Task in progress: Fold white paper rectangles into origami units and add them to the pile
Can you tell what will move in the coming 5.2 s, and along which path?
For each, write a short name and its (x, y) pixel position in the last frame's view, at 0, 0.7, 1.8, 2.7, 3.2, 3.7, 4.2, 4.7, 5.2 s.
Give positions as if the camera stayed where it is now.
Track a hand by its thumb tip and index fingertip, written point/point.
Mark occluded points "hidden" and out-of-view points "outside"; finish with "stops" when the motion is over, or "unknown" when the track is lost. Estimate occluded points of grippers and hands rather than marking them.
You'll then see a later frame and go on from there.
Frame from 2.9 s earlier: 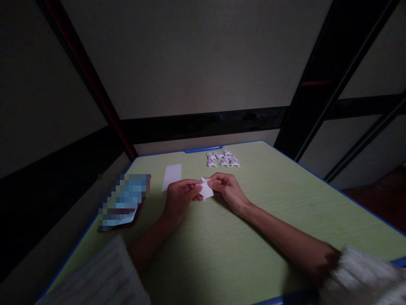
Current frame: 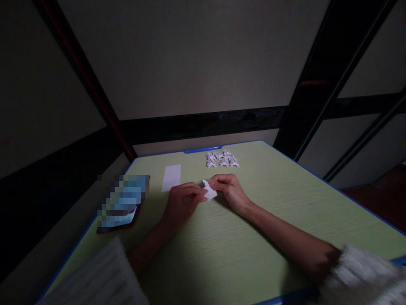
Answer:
left hand: (204, 195)/(209, 197) (205, 191)/(202, 188) (205, 192)/(204, 197) (208, 195)/(204, 207) (207, 195)/(203, 206) (206, 193)/(203, 204) (205, 194)/(205, 205) (206, 195)/(205, 205) (206, 191)/(203, 201)
right hand: (207, 183)/(208, 188) (202, 189)/(206, 189) (205, 200)/(204, 188) (205, 201)/(206, 196) (205, 200)/(206, 195) (205, 185)/(207, 193) (204, 189)/(208, 190) (206, 186)/(209, 191) (204, 185)/(207, 192)

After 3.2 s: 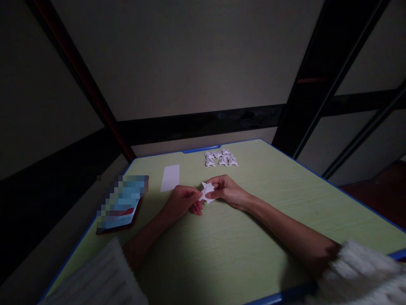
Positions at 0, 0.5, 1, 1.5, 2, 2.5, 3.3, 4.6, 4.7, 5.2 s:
white folded origami unit: (207, 191) (207, 190) (207, 192) (208, 193) (206, 195) (209, 191) (202, 179) (201, 185) stops
left hand: (206, 194)/(203, 205) (205, 192)/(203, 203) (205, 193)/(205, 204) (206, 194)/(205, 204) (205, 190)/(202, 200) (207, 191)/(206, 203) (200, 184)/(202, 196) (198, 181)/(199, 183) stops
right hand: (204, 199)/(205, 194) (204, 184)/(206, 192) (203, 188)/(207, 189) (205, 184)/(209, 190) (203, 184)/(207, 191) (206, 182)/(208, 187) (202, 186)/(206, 179) (202, 185)/(200, 181) stops

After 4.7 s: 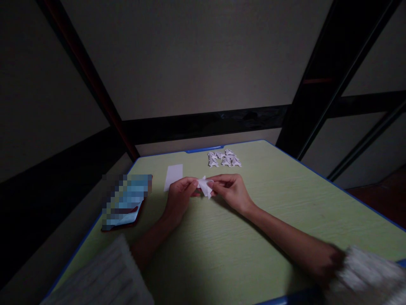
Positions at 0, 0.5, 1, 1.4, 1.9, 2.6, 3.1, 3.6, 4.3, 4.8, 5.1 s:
white folded origami unit: (205, 186) (205, 187) (205, 189) (204, 191) (204, 191) (204, 191) (204, 189) (202, 189) (202, 195) stops
left hand: (200, 181)/(201, 184) (201, 182)/(202, 183) (199, 183)/(200, 185) (201, 183)/(204, 188) (202, 184)/(204, 187) (201, 184)/(203, 188) (203, 186)/(205, 189) (201, 184)/(203, 188) (203, 186)/(202, 192) (206, 189)/(204, 198) (205, 189)/(203, 197)
right hand: (205, 185)/(202, 181) (207, 185)/(202, 181) (210, 187)/(201, 186) (208, 190)/(200, 187) (209, 189)/(202, 187) (209, 189)/(201, 188) (209, 188)/(202, 187) (209, 190)/(199, 192) (209, 195)/(201, 196) (205, 194)/(208, 199) (204, 193)/(208, 198)

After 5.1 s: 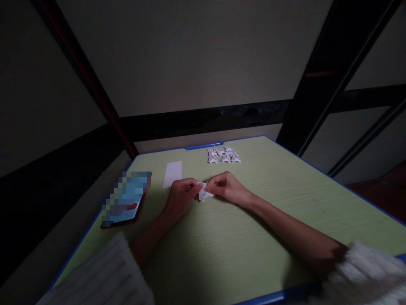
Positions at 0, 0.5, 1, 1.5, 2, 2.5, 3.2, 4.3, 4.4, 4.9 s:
white folded origami unit: (204, 192) (202, 179) (199, 180) (201, 183) (205, 192) (208, 196) (202, 186) (203, 186) (200, 184) (202, 180)
left hand: (204, 185)/(202, 193) (210, 186)/(202, 178) (204, 186)/(196, 176) (208, 185)/(200, 177) (209, 193)/(204, 175) (212, 198)/(207, 180) (208, 188)/(199, 173) (207, 189)/(199, 174) (206, 187)/(197, 172) (205, 183)/(195, 174)
right hand: (204, 189)/(208, 194) (207, 180)/(210, 185) (201, 186)/(207, 190) (202, 189)/(210, 192) (206, 184)/(207, 186) (205, 189)/(211, 194) (205, 185)/(211, 188) (204, 191)/(208, 189) (202, 192)/(208, 191) (205, 186)/(211, 189)

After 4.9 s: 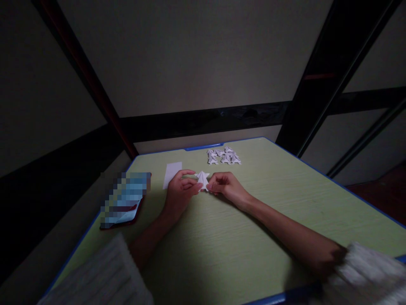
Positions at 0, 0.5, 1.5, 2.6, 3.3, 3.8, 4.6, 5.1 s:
white folded origami unit: (202, 181) (204, 181) (209, 180) (202, 196) (202, 196) (203, 195) (206, 182) (208, 183)
left hand: (204, 185)/(194, 175) (204, 184)/(194, 177) (200, 185)/(192, 176) (198, 186)/(202, 186) (199, 189)/(198, 186) (203, 189)/(200, 183) (207, 190)/(201, 178) (206, 188)/(198, 174)
right hand: (205, 187)/(211, 190) (204, 186)/(212, 189) (213, 179)/(217, 184) (206, 199)/(202, 201) (208, 198)/(201, 198) (206, 200)/(207, 193) (205, 190)/(214, 179) (205, 189)/(215, 174)

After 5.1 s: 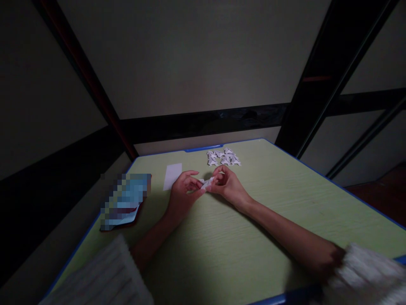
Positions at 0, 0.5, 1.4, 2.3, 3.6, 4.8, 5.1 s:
white folded origami unit: (207, 184) (205, 187) (206, 192) (215, 175) (217, 168) stops
left hand: (206, 189)/(198, 175) (204, 192)/(195, 174) (207, 198)/(196, 177) (199, 183)/(191, 176) (201, 185)/(194, 178) (181, 184)/(182, 186) (180, 184)/(183, 186)
right hand: (205, 190)/(215, 175) (205, 190)/(214, 176) (208, 200)/(217, 178) (219, 183)/(219, 180) (209, 187)/(219, 180) (214, 188)/(220, 185) (214, 188)/(220, 186)

